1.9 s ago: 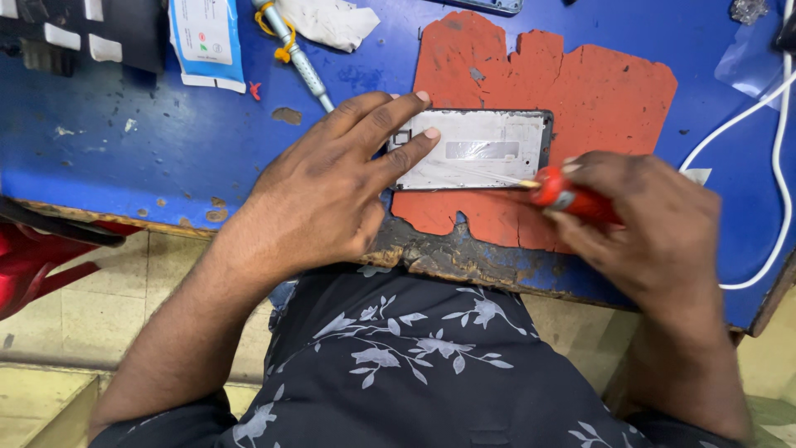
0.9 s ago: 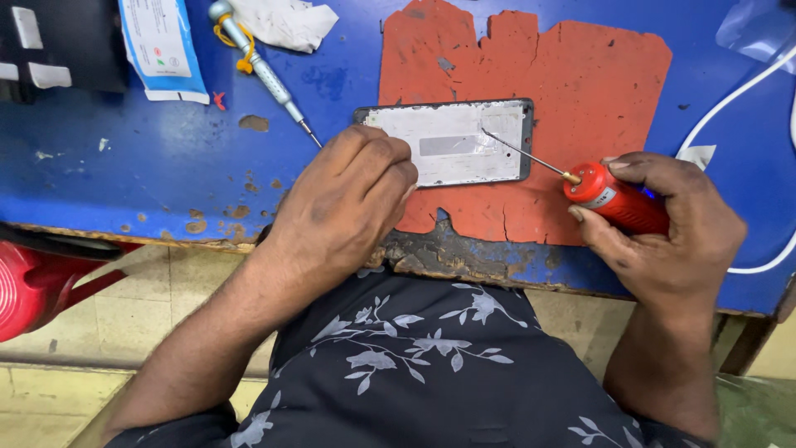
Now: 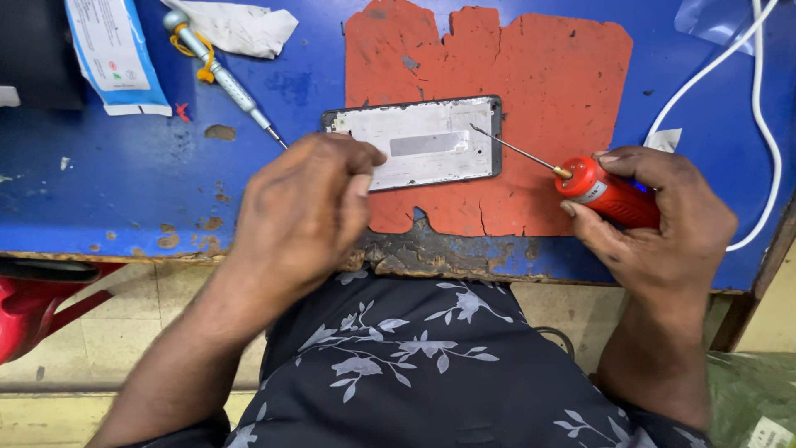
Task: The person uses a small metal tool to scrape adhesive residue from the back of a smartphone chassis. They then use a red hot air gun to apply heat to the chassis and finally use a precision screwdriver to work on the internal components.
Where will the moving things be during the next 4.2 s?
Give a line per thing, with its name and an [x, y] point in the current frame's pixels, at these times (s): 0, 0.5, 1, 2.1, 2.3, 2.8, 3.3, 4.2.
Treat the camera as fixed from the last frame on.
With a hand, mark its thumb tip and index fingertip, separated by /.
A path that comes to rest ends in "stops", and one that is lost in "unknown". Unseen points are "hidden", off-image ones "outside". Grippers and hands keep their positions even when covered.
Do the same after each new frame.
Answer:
smartphone chassis with silver back: [413, 144] [413, 144] [413, 144] [381, 153] [353, 132] [408, 134] [415, 132] [414, 129]
red electric tool with thin metal rod: [603, 193] [604, 201] [615, 202] [632, 193] [648, 197] [602, 188] [599, 183] [577, 185]
left hand: [356, 175]/[353, 169] [427, 206]/[436, 176] [433, 193]/[441, 172] [357, 210]/[269, 83] [321, 50]/outside [456, 130]/[462, 76] stops
right hand: [565, 196]/[618, 161] [569, 200]/[618, 167] [578, 200]/[631, 169] [590, 196]/[652, 166] [600, 195]/[667, 171] [575, 193]/[608, 168] [579, 190]/[609, 164] [558, 189]/[586, 164]

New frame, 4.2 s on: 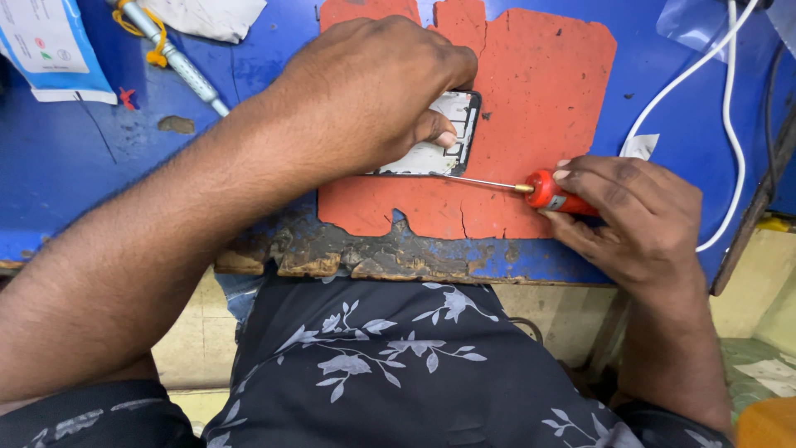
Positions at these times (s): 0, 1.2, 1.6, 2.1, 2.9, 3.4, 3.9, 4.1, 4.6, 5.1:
smartphone chassis with silver back: [398, 134] [401, 138] [399, 138] [399, 137] [413, 159] [402, 143] [402, 143] [402, 143] [402, 143] [415, 178]
red electric tool with thin metal rod: [558, 195] [522, 198] [517, 198] [514, 198] [560, 208] [510, 280] [491, 313] [494, 306] [600, 229] [604, 219]
left hand: [440, 133]/[446, 86] [444, 139]/[439, 88] [445, 138]/[443, 89] [448, 139]/[444, 89] [459, 130]/[477, 96] [381, 260]/[383, 236] [336, 295]/[307, 299] [318, 311]/[292, 329] [255, 122]/[237, 59] [397, 227]/[440, 149]
right hand: [540, 198]/[568, 175] [507, 210]/[533, 179] [502, 208]/[526, 178] [494, 210]/[521, 176] [529, 218]/[562, 173] [491, 310]/[500, 235] [485, 344]/[480, 270] [507, 322]/[519, 277] [558, 239]/[612, 194] [567, 217]/[622, 183]

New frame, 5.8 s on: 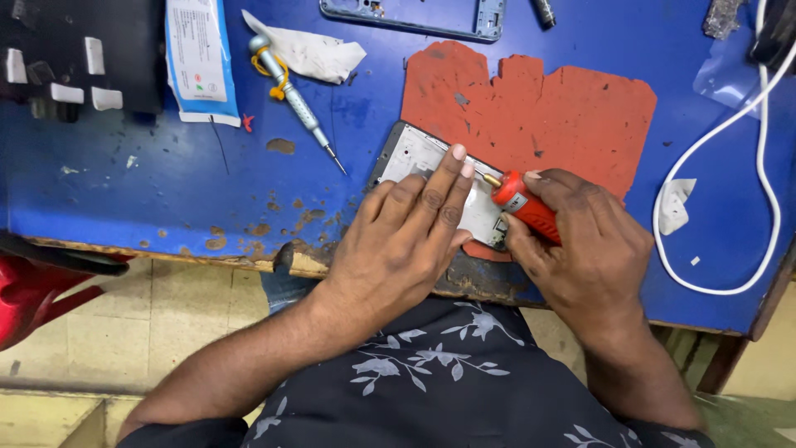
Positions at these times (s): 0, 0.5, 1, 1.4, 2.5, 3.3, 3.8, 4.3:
smartphone chassis with silver back: [442, 189] [440, 189] [440, 190] [440, 189] [433, 183] [435, 177] [429, 178] [425, 176]
red electric tool with thin metal rod: [527, 205] [527, 206] [528, 211] [532, 214] [542, 221] [558, 226] [564, 231] [568, 236]
left hand: [464, 234]/[462, 166] [469, 236]/[465, 169] [470, 235]/[468, 164] [474, 240]/[465, 165] [479, 240]/[477, 165] [486, 242]/[494, 166] [483, 241]/[499, 172] [485, 241]/[502, 177]
right hand: [515, 215]/[538, 177] [512, 214]/[540, 179] [508, 220]/[538, 186] [513, 224]/[542, 189] [520, 229]/[551, 197] [539, 235]/[574, 202] [544, 242]/[581, 207] [550, 248]/[584, 210]

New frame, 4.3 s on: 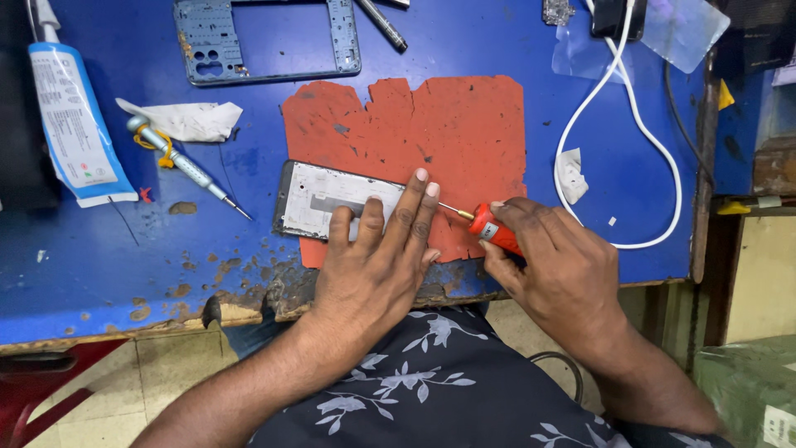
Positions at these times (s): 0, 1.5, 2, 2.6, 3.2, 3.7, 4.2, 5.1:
smartphone chassis with silver back: [354, 208] [353, 208] [332, 199] [415, 223] [423, 204] [407, 223] [411, 218] [411, 218]
red electric tool with thin metal rod: [498, 231] [565, 225] [625, 145] [623, 167] stops
light blue precision screwdriver with yellow band: [188, 165] [188, 165] [188, 165] [188, 165] [188, 165] [201, 219] [426, 278] [531, 249]
left hand: [429, 253]/[424, 192] [388, 258]/[395, 219] [334, 244]/[282, 171] [402, 277]/[380, 210] [268, 231]/[272, 194] [197, 227]/[205, 196] [404, 284]/[406, 269] [411, 284]/[411, 216]
right hand: [487, 246]/[502, 205] [535, 224]/[570, 193] [606, 153]/[642, 130] [462, 278]/[471, 233] [442, 251]/[449, 211] [448, 242]/[458, 212] [443, 294]/[436, 269] [517, 253]/[498, 236]

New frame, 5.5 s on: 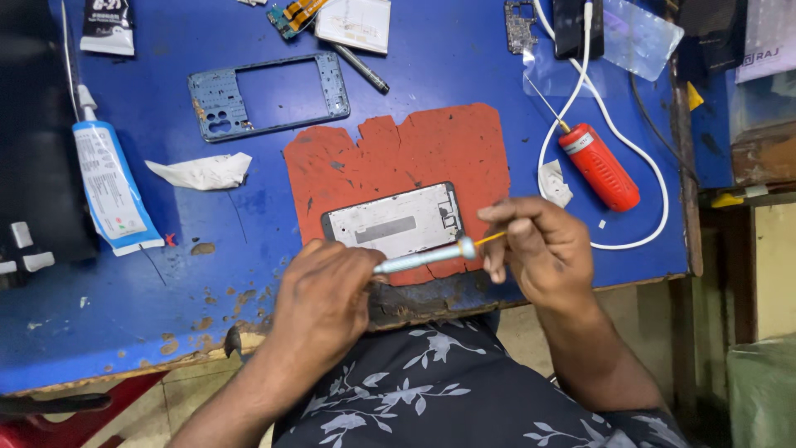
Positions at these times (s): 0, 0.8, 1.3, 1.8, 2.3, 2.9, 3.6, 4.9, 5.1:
light blue precision screwdriver with yellow band: [417, 260] [437, 240] [383, 241] [383, 242] [381, 243] [397, 245] [422, 242] [453, 233] [452, 235]
left hand: [361, 280]/[377, 266] [360, 273]/[362, 242] [352, 280]/[353, 249] [351, 282]/[353, 250] [350, 278]/[353, 248] [355, 277]/[363, 247] [365, 271]/[365, 251] [373, 271]/[367, 250] [369, 274]/[370, 246]
right hand: [520, 223]/[486, 213] [414, 237]/[421, 219] [363, 240]/[366, 220] [363, 241]/[366, 223] [361, 242]/[369, 223] [377, 241]/[383, 222] [402, 234]/[416, 220] [428, 226]/[449, 217] [430, 223]/[450, 218]

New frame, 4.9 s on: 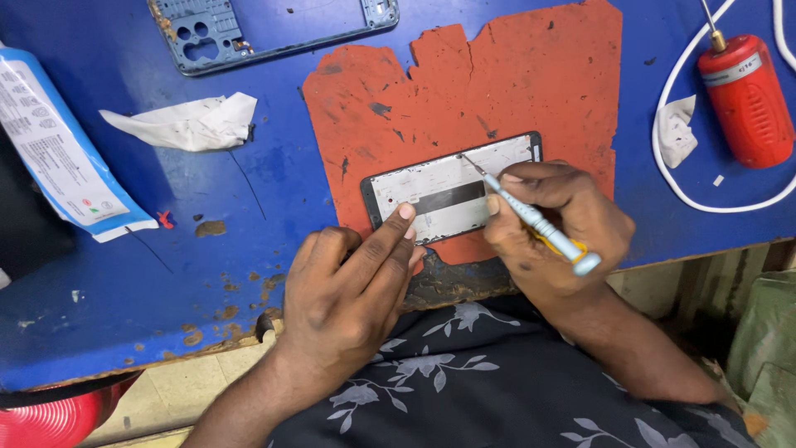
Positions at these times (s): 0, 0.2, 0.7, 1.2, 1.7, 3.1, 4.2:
light blue precision screwdriver with yellow band: [531, 217] [530, 219] [546, 213] [586, 204] [611, 201] [582, 204] [583, 206]
right hand: [490, 196]/[524, 188] [494, 193]/[526, 190] [505, 189]/[539, 186] [547, 177]/[580, 178] [569, 174]/[600, 172] [542, 174]/[574, 173] [546, 179]/[579, 177]

